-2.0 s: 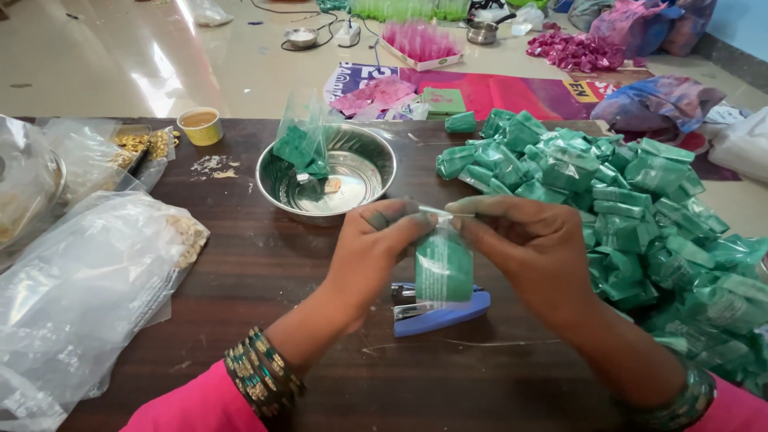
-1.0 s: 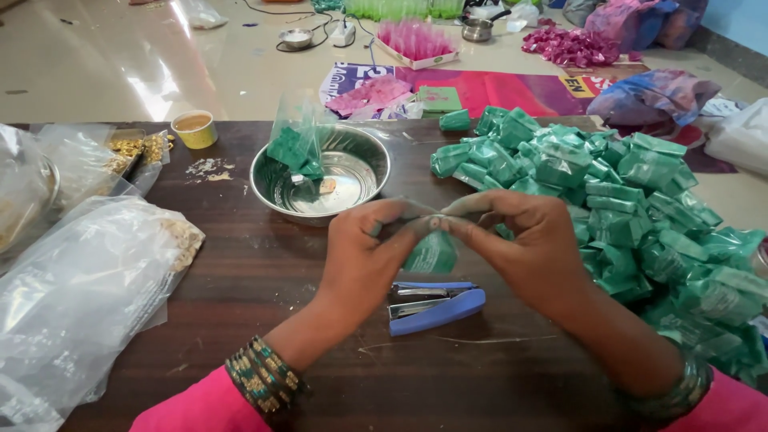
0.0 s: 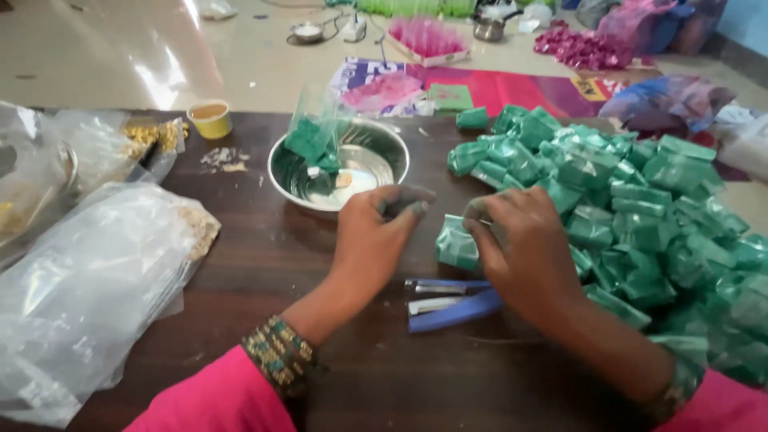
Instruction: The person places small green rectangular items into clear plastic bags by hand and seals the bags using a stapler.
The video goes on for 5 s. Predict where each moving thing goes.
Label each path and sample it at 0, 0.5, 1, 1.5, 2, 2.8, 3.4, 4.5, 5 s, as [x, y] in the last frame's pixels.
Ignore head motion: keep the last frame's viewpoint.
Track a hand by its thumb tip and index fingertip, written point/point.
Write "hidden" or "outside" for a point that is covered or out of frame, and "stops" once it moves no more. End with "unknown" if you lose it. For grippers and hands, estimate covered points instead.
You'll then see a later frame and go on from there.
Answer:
small clear plastic bag with green contents: [458, 244] [455, 252] [456, 251] [459, 245] [460, 241] [462, 246] [452, 261] [440, 210] [438, 215]
left hand: [422, 206]/[428, 197] [426, 225]/[446, 202] [454, 230]/[455, 227] [440, 222]/[449, 232] [430, 207]/[442, 219] [455, 238]/[451, 218] [436, 250]/[437, 236] [453, 209]/[449, 188] [453, 214]/[450, 204]
right hand: [471, 228]/[475, 214] [470, 237]/[471, 227] [474, 224]/[468, 214] [478, 225]/[475, 216] [490, 239]/[470, 224] [478, 240]/[475, 223] [466, 258]/[464, 243] [469, 228]/[467, 221] [460, 240]/[463, 230]

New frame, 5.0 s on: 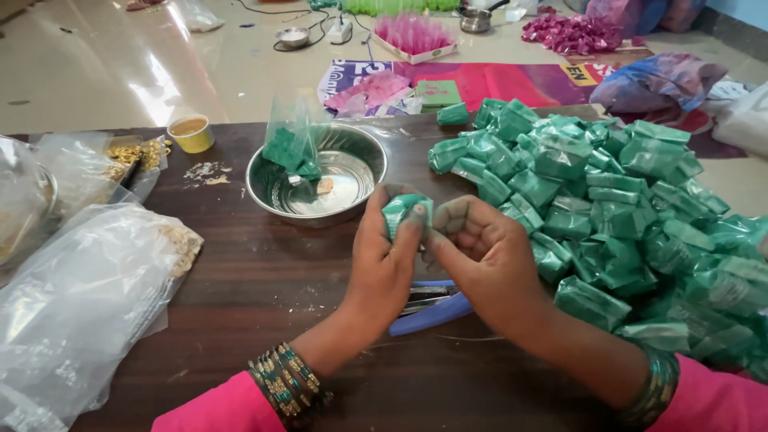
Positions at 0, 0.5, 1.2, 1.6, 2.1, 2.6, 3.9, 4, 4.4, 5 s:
small clear plastic bag with green contents: [406, 215] [401, 217] [375, 208] [373, 201] [390, 214] [392, 215] [427, 245] stops
blue stapler: [431, 307] [431, 307] [427, 306] [445, 254] [448, 246] [454, 239] [473, 231] [472, 231] [477, 226] [471, 225]
left hand: [419, 213]/[417, 203] [421, 215]/[420, 205] [382, 197]/[388, 188] [392, 199]/[393, 191] [405, 223]/[409, 206] [413, 253]/[418, 216] [429, 264]/[421, 249] [432, 263]/[420, 249] [430, 261]/[419, 242] [434, 262]/[418, 218]
right hand: [429, 239]/[432, 229] [434, 239]/[429, 224] [429, 339]/[420, 273] [450, 292]/[428, 242] [440, 278]/[431, 229] [444, 264]/[440, 218] [467, 236]/[482, 199] [465, 237]/[484, 200] [462, 237]/[487, 199] [462, 239]/[478, 195]

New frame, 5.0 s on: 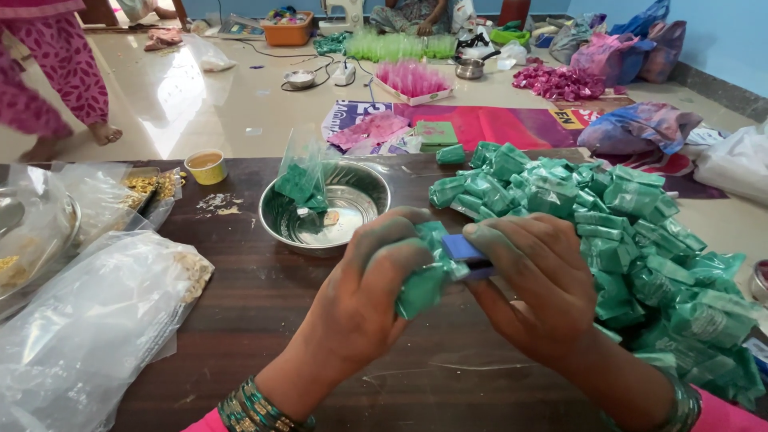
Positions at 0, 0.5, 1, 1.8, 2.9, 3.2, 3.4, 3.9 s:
small clear plastic bag with green contents: [428, 271] [388, 255] [393, 251] [383, 324] [373, 301] [374, 297] [378, 295] [378, 289]
blue stapler: [470, 254] [455, 263] [459, 271] [444, 316] [424, 308] [431, 319] stops
left hand: [437, 289]/[423, 248] [406, 259]/[405, 234] [396, 269]/[411, 235] [391, 341]/[396, 300] [372, 287]/[382, 269] [370, 282]/[380, 263] [382, 290]/[389, 263] [401, 298]/[394, 283]
right hand: [462, 267]/[477, 228] [446, 297]/[452, 231] [447, 301]/[450, 239] [452, 351]/[440, 288] [427, 344]/[425, 270] [435, 362]/[429, 285] [433, 360]/[427, 288] [435, 355]/[426, 293]

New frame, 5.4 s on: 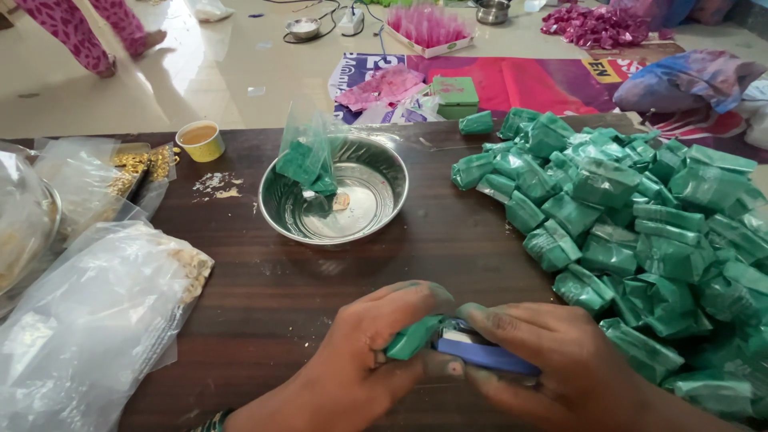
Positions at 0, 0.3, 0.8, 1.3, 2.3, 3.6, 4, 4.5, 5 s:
small clear plastic bag with green contents: [414, 337] [416, 302] [370, 271] [386, 276] [442, 298] [395, 265] [400, 269] [393, 266] [391, 266]
blue stapler: [482, 348] [491, 329] [464, 335] [464, 348] [464, 348] [464, 348] [456, 352] [454, 343] [452, 355]
left hand: [450, 372]/[448, 317] [446, 330]/[443, 286] [361, 243]/[377, 233] [365, 244]/[382, 235] [432, 287]/[427, 285] [366, 249]/[373, 245] [379, 252]/[382, 246] stops
right hand: [482, 379]/[465, 310] [483, 357]/[472, 283] [463, 365]/[455, 306] [439, 329]/[448, 262] [469, 273]/[450, 270] [460, 304]/[450, 285] [448, 337]/[444, 317] [473, 319]/[444, 313] [489, 324]/[460, 319]

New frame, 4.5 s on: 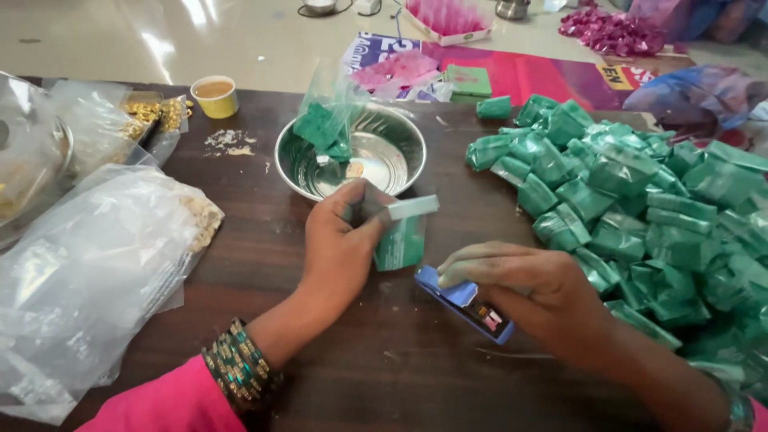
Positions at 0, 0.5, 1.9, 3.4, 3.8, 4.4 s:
small clear plastic bag with green contents: [402, 235] [399, 236] [409, 253] [402, 238] stops
blue stapler: [464, 304] [465, 311] [481, 286] [494, 274] [507, 292] [511, 298]
left hand: [390, 216]/[391, 210] [391, 216]/[392, 210] [443, 274]/[452, 213] [466, 271]/[462, 252] [471, 298]/[464, 271] [456, 276]/[457, 247]
right hand: [478, 290]/[451, 282] [495, 294]/[468, 286] [488, 259]/[467, 239] [478, 290]/[467, 240] [488, 309]/[481, 265] [484, 296]/[470, 258]

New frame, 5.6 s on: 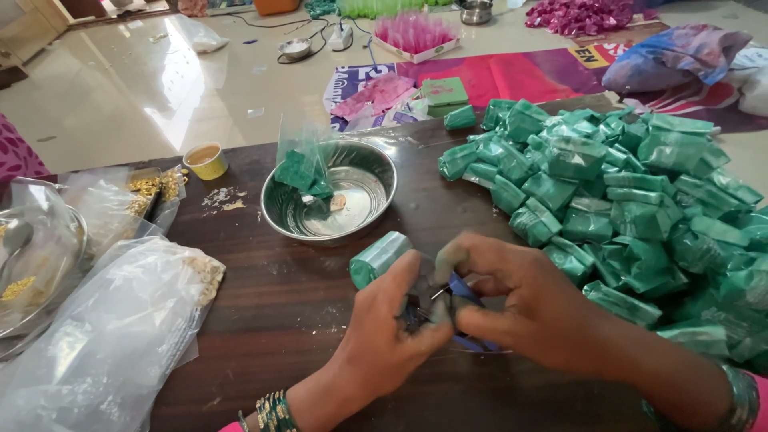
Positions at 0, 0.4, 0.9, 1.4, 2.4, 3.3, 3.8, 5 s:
blue stapler: [458, 310] [445, 292] [446, 288] [451, 282] [451, 284] [447, 290] [449, 284] [458, 292]
left hand: [446, 313]/[430, 280] [437, 295]/[417, 270] [452, 301]/[427, 280] [460, 306]/[426, 275] [433, 297]/[421, 260] [434, 295]/[432, 284] [416, 285]/[433, 263] [417, 292]/[420, 251]
right hand: [463, 318]/[439, 283] [449, 331]/[432, 241] [442, 323]/[438, 256] [446, 308]/[440, 260] [451, 321]/[442, 233] [456, 299]/[444, 249] [465, 286]/[439, 232] [477, 293]/[449, 245]

